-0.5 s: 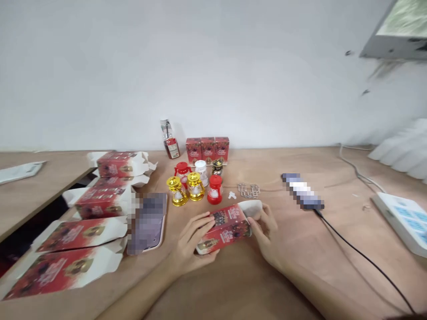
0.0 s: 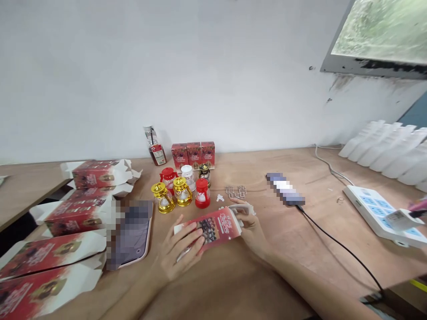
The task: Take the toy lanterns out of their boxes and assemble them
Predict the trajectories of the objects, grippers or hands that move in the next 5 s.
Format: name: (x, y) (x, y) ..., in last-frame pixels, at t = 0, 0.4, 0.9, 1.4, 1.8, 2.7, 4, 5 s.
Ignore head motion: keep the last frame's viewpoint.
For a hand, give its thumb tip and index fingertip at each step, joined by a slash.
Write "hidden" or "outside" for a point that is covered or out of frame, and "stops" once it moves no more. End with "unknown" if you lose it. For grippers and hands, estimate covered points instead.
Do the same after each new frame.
red Christmas lantern box: (210, 229) (208, 215) (184, 221) (183, 220) (184, 223) (188, 221) (80, 195) (80, 195)
black toy lantern: hidden (241, 207) (266, 199) (267, 199) (267, 199) (267, 199) (267, 199) (205, 223)
left hand: (199, 247)/(206, 244) (193, 233)/(194, 223) (187, 236)/(175, 217) (187, 237)/(197, 218) (188, 241)/(202, 224) (185, 237)/(193, 218) unknown
right hand: (228, 224)/(228, 227) (249, 205)/(249, 211) (280, 182)/(279, 184) (213, 253)/(218, 226) (208, 247)/(215, 229) (220, 243)/(209, 225) (243, 200)/(242, 189) (223, 227)/(221, 230)

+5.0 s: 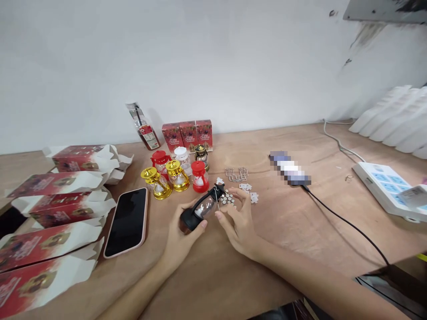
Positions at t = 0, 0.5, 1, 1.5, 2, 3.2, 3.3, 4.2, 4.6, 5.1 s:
black toy lantern: (202, 209) (198, 210) (197, 217) (190, 209) (181, 223) (194, 217) (194, 218) (197, 219) (199, 220) (194, 216)
wire lantern handle: (217, 199) (222, 200) (224, 205) (240, 186) hidden hidden hidden hidden hidden hidden
white battery cover: hidden hidden hidden hidden (186, 219) (198, 215) (199, 216) (202, 219) (203, 220) (198, 216)
left hand: (207, 219)/(197, 209) (185, 207)/(186, 211) (186, 208)/(189, 218) (182, 208)/(180, 209) (196, 222)/(180, 208) (197, 220)/(195, 205) (197, 220)/(196, 206) (199, 222)/(202, 208) (199, 223)/(201, 209) (199, 221)/(195, 204)
right hand: (222, 211)/(220, 214) (229, 190)/(230, 198) (227, 199)/(231, 204) (245, 173)/(245, 179) (233, 178)/(231, 175) (223, 182)/(219, 182) (219, 190)/(215, 189) (209, 223)/(205, 230) (209, 224)/(207, 231) (204, 222)/(197, 217)

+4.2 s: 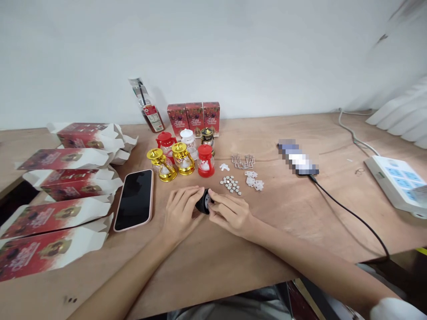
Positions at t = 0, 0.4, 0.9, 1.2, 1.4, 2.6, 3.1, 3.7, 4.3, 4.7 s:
black toy lantern: (204, 201) (205, 201) (200, 198) (201, 199) (196, 194) (206, 202) stops
white battery cover: (207, 202) (208, 202) (204, 198) (206, 199) (219, 181) hidden hidden hidden hidden hidden
left hand: (204, 205)/(207, 191) (204, 206)/(207, 192) (204, 203)/(201, 186) (204, 204)/(203, 188) (201, 201)/(195, 184) (207, 208)/(207, 190) stops
right hand: (214, 206)/(210, 212) (215, 206)/(212, 213) (210, 204)/(203, 199) (213, 204)/(208, 205) (226, 187)/(222, 190) (216, 201)/(213, 203) (216, 202)/(211, 204) (216, 203)/(214, 207) (217, 202)/(212, 206) (214, 202)/(212, 203)

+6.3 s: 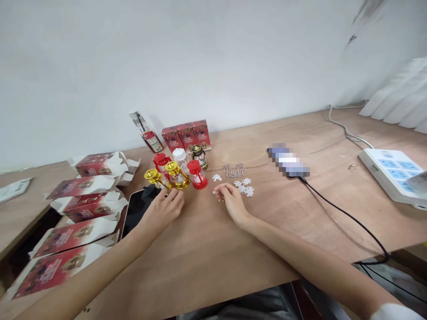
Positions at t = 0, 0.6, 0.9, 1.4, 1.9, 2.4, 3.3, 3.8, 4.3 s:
red Christmas lantern box: (202, 133) (202, 133) (202, 133) (200, 133) (216, 130) (203, 210) (192, 208) (195, 207) (194, 204)
left hand: (175, 200)/(182, 199) (197, 225)/(207, 215) (203, 212)/(208, 209) (192, 205)/(197, 207) (192, 201)/(195, 204) (190, 220)/(193, 199) (180, 208)/(186, 197) (184, 217)/(183, 200) (184, 219)/(179, 200)
right hand: (220, 189)/(215, 192) (218, 193)/(211, 194) (216, 194)/(211, 193) (204, 136)/(194, 121) (218, 127)/(226, 118) (222, 209)/(220, 193) (224, 206)/(219, 205) (218, 201)/(217, 204) (245, 174)/(243, 177)

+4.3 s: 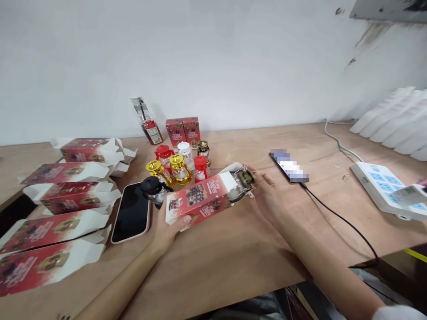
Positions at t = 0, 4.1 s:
red Christmas lantern box: (199, 201) (232, 195)
left hand: (190, 216)/(182, 196) (192, 225)/(203, 219)
right hand: (256, 173)/(252, 177) (221, 220)/(216, 205)

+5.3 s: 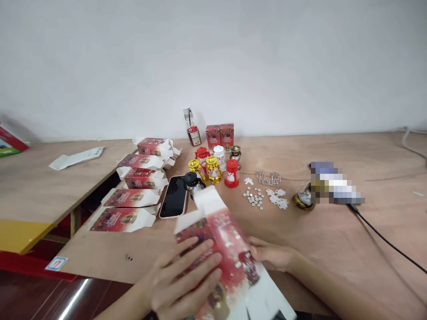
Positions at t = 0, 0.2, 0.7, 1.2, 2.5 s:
red Christmas lantern box: (220, 262) (143, 211) (129, 181) stops
bronze toy lantern: (306, 196) (306, 196) (306, 196) (306, 195) (232, 198)
left hand: (201, 287)/(225, 278) (132, 235)/(146, 223) (123, 189)/(129, 174) (165, 241)/(180, 233) (232, 207)/(223, 196)
right hand: (252, 254)/(230, 258) (245, 234)/(224, 245) (236, 248)/(228, 241) (297, 190)/(304, 174) (270, 200)/(266, 199)

